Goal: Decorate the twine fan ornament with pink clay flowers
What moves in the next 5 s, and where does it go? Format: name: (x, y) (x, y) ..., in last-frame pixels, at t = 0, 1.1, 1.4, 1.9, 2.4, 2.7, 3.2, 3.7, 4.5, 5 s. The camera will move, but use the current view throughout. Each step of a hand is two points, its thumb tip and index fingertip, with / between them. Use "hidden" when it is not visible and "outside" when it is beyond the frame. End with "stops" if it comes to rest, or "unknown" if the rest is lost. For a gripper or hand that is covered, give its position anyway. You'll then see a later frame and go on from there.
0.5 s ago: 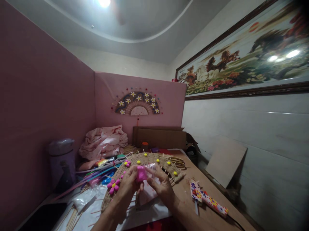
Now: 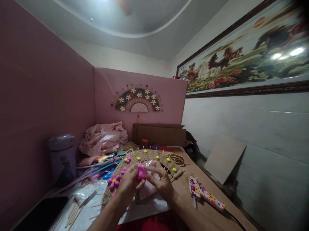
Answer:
plastic bag of pink clay: (143, 171) (145, 170) (145, 171) (145, 174) (145, 172) (144, 192) (147, 198) (140, 206) (146, 174) (146, 172)
left hand: (142, 165)/(141, 168) (140, 164)/(138, 171) (140, 165)/(138, 171) (139, 167)/(139, 172) (141, 165)/(141, 169) (147, 171)/(149, 171) (149, 175)/(147, 180) (151, 179)/(147, 183) (141, 163)/(143, 170) (142, 165)/(140, 171)
right hand: (146, 176)/(143, 168) (151, 170)/(147, 166) (149, 173)/(146, 167) (149, 173)/(147, 173) (149, 174)/(147, 173) (148, 184)/(145, 184) (151, 190)/(146, 190) (146, 202)/(141, 196) (150, 174)/(148, 174) (149, 174)/(148, 167)

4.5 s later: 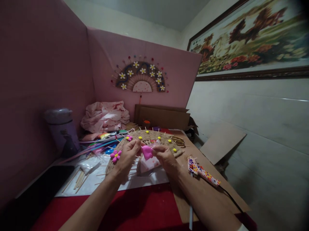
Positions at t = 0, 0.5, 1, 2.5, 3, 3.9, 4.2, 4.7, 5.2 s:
plastic bag of pink clay: (147, 151) (147, 150) (146, 153) (146, 152) (148, 156) (140, 174) (142, 179) (143, 169) (149, 151)
left hand: (142, 141)/(144, 148) (143, 143)/(141, 149) (142, 145)/(141, 150) (139, 146)/(140, 150) (145, 144)/(143, 151) (152, 154)/(149, 157) (153, 157)/(149, 159) (149, 148)/(146, 151) (145, 146)/(145, 147)
right hand: (151, 152)/(149, 152) (150, 152)/(149, 146) (147, 157)/(149, 154) (149, 154)/(147, 149) (150, 152)/(148, 152) (146, 173)/(141, 166) (147, 179)/(141, 173) (145, 171)/(145, 167) (150, 152)/(150, 152)

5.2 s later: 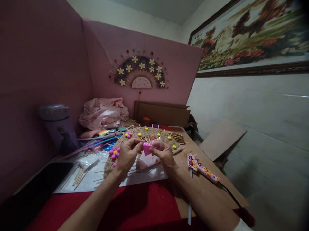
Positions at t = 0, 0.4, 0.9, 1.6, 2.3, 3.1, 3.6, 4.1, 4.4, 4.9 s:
right hand: (148, 149)/(149, 148) (148, 149)/(148, 144) (147, 152)/(147, 146) (145, 156)/(148, 153) (146, 157)/(145, 148) (146, 155)/(145, 148) (145, 158)/(145, 152) (145, 156)/(144, 151) (146, 155)/(146, 153) (149, 149)/(146, 144)

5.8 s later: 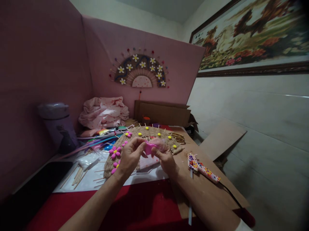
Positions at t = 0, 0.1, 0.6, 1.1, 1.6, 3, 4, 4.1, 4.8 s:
left hand: (149, 143)/(147, 145) (147, 142)/(146, 145) (146, 143)/(146, 147) (143, 144)/(143, 148) stops
right hand: (151, 148)/(149, 149) (151, 148)/(149, 149) (151, 151)/(148, 150) (150, 153)/(149, 148) (147, 154)/(145, 150) (152, 149)/(149, 155) (151, 151)/(145, 150) (150, 152)/(145, 149) (152, 148)/(146, 150)

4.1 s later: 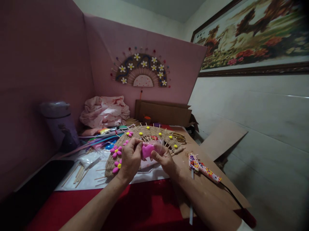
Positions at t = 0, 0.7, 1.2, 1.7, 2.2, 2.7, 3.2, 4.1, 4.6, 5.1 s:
plastic bag of pink clay: (149, 150) (149, 151) (150, 151) (150, 151) (149, 150) (151, 151) (150, 150) (147, 147) (151, 141) (150, 141)
left hand: (143, 142)/(143, 147) (144, 142)/(143, 147) (144, 142)/(144, 147) (145, 141)/(144, 148) (142, 142)/(142, 149) (145, 142)/(144, 149) (145, 141)/(144, 148) (146, 145)/(146, 144) (153, 152)/(150, 155) (150, 154)/(149, 160)
right hand: (151, 152)/(146, 148) (153, 147)/(147, 150) (155, 145)/(148, 148) (156, 146)/(149, 150) (151, 154)/(147, 150) (151, 151)/(150, 149) (152, 148)/(150, 149) (147, 152)/(143, 144) (151, 149)/(147, 135) (152, 149)/(146, 136)

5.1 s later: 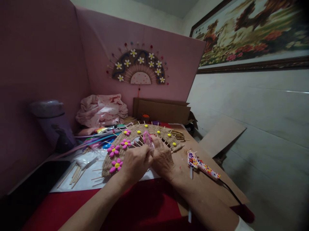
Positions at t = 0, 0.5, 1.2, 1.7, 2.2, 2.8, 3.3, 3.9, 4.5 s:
plastic bag of pink clay: (148, 140) (147, 145) stops
left hand: (148, 153)/(147, 159) (153, 159)/(151, 167) (144, 138)/(145, 142) (144, 139)/(145, 143) (145, 139)/(145, 143) (143, 138)/(144, 143) stops
right hand: (150, 148)/(144, 135) (146, 151)/(141, 141) (147, 150)/(143, 141) (153, 145)/(145, 143) (154, 147)/(145, 144) (152, 150)/(144, 144) (149, 150)/(148, 149) (150, 148)/(145, 149) (151, 148)/(146, 147)

